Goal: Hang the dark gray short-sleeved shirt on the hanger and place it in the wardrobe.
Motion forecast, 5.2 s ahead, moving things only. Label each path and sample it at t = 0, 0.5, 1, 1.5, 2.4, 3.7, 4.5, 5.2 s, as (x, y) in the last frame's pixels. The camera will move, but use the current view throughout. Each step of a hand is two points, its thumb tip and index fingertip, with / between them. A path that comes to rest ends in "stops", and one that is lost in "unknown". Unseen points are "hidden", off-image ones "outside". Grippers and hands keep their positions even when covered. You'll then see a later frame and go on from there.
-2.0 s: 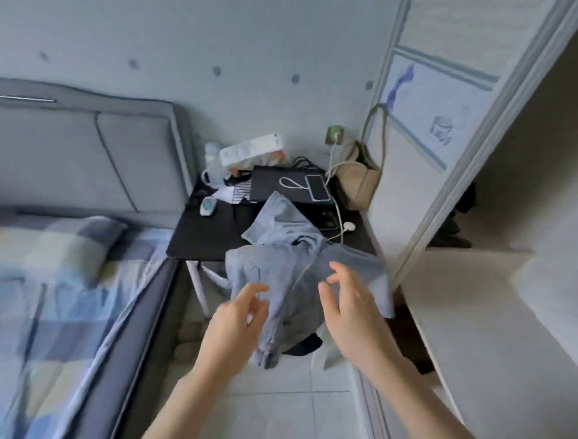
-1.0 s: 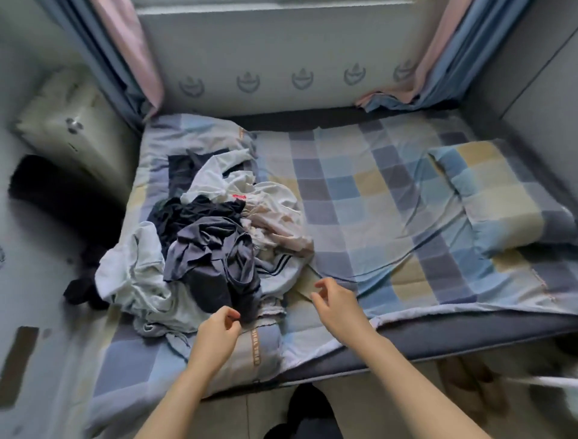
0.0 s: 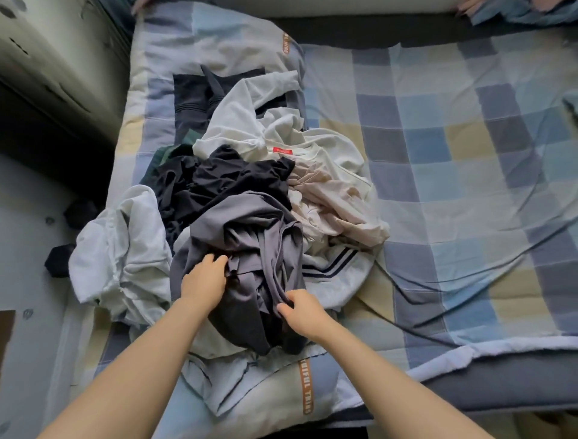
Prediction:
dark gray short-sleeved shirt: (246, 267) (245, 264) outside hidden hidden hidden hidden hidden
left hand: (221, 271)/(222, 260) (302, 326)/(282, 271) (484, 435)/outside unknown
right hand: (279, 302)/(288, 313) (328, 229)/(302, 232) unknown

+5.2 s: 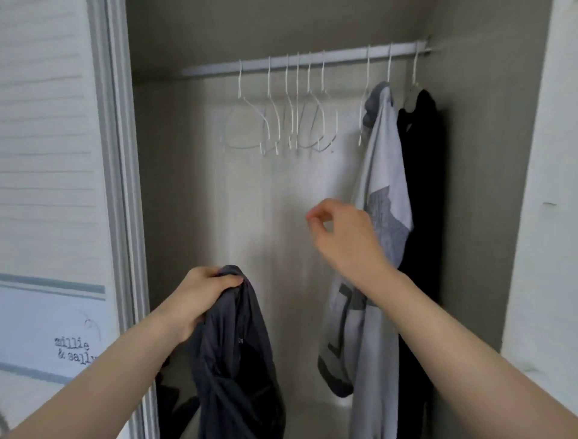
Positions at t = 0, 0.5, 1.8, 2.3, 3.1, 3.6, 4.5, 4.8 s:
dark gray short-sleeved shirt: (235, 362) (241, 283) (242, 318) (223, 355) (241, 349) (223, 368) (236, 382) (245, 393)
white wire hanger: (364, 110) (352, 107) (336, 204) (311, 258) (263, 274) (275, 284) (242, 281) (278, 305)
left hand: (241, 279)/(244, 281) (235, 203)/(224, 219) (241, 233)/(230, 246) (209, 267)/(208, 268) (229, 231)/(234, 247) (254, 247)/(227, 262) (232, 261)/(195, 283) (279, 296)/(234, 304)
right hand: (316, 217)/(307, 216) (354, 71)/(359, 78) (340, 216)/(332, 215) (366, 249)/(347, 254) (329, 281)/(313, 295) (323, 325)/(307, 311) (336, 360)/(329, 345) (340, 302)/(306, 304)

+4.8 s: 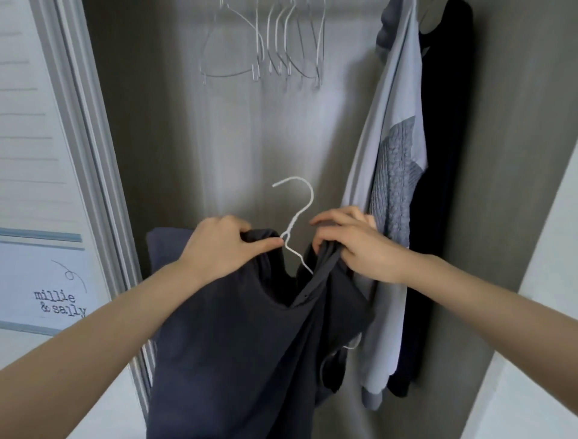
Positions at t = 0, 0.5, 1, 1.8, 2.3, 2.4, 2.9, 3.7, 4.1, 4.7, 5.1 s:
dark gray short-sleeved shirt: (253, 339) (280, 339) (271, 313) (297, 279) (341, 225) (340, 209) (328, 127) (347, 136) (331, 157) (367, 132) (367, 132)
white wire hanger: (291, 249) (265, 228) (245, 199) (304, 164) (335, 79) (335, 58) outside outside outside hidden hidden
left hand: (284, 241)/(233, 251) (259, 216)/(232, 238) (221, 203)/(191, 228) (238, 172)/(229, 201) (340, 186)/(339, 160) (360, 146)/(350, 130) (311, 121)/(316, 121) (337, 142)/(338, 138) (323, 176)/(324, 166) (255, 309)/(256, 298) outside
right hand: (350, 246)/(312, 249) (322, 241)/(318, 250) (348, 238)/(360, 252) (368, 195)/(363, 207) (376, 115)/(358, 122) (366, 86)/(353, 90) outside (361, 33)/(371, 11) (353, 105)/(353, 54) (274, 288)/(276, 257) outside

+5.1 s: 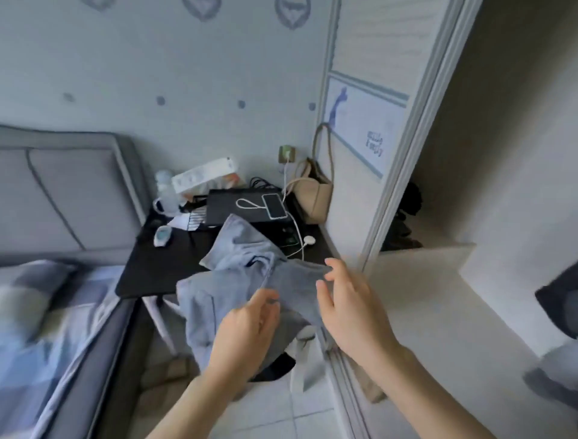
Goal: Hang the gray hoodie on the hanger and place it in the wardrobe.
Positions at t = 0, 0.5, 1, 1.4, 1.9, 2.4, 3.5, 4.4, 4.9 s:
left hand: (274, 304)/(278, 297) outside unknown
right hand: (319, 278)/(325, 263) outside unknown

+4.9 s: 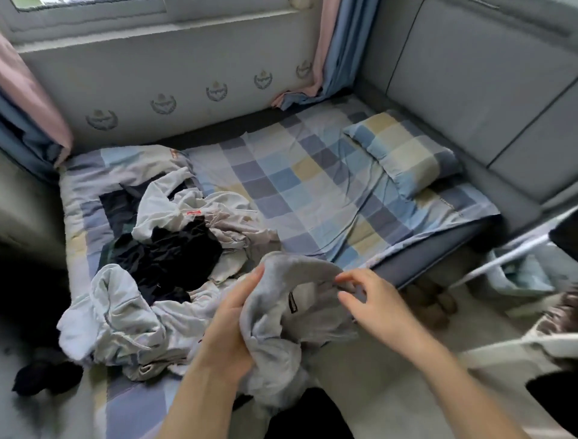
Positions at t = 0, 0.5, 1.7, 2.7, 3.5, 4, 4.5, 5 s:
light gray zip hoodie: (294, 326) (411, 340) outside hidden hidden hidden hidden outside
right hand: (338, 293)/(337, 279) (476, 331)/(473, 323) unknown

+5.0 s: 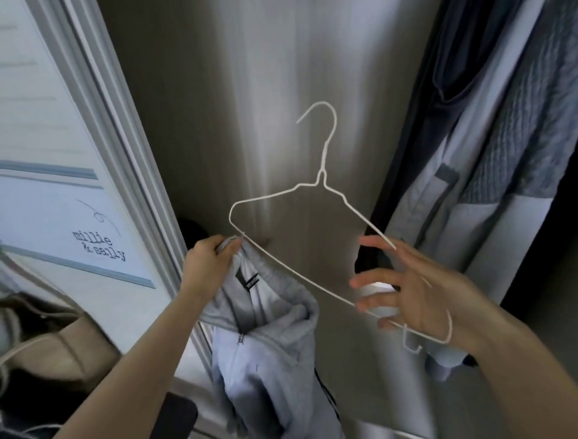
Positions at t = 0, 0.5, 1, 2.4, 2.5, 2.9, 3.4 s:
light gray zip hoodie: (266, 348) (271, 369) (305, 380) outside outside outside outside
white wire hanger: (325, 235) (300, 291) (317, 309) (319, 407) (331, 404) (349, 390) (393, 362)
left hand: (237, 236)/(230, 257) (256, 255)/(250, 275) (299, 295)/(306, 280) (316, 396)/(291, 412) (333, 386)/(307, 403) (357, 378)/(320, 393) (292, 369)/(264, 395)
right hand: (392, 252)/(358, 244) (373, 299)/(344, 300) (373, 343)/(342, 342) (438, 433)/(423, 435) (405, 433)/(383, 427) (428, 423)/(414, 401) (469, 378)/(475, 404)

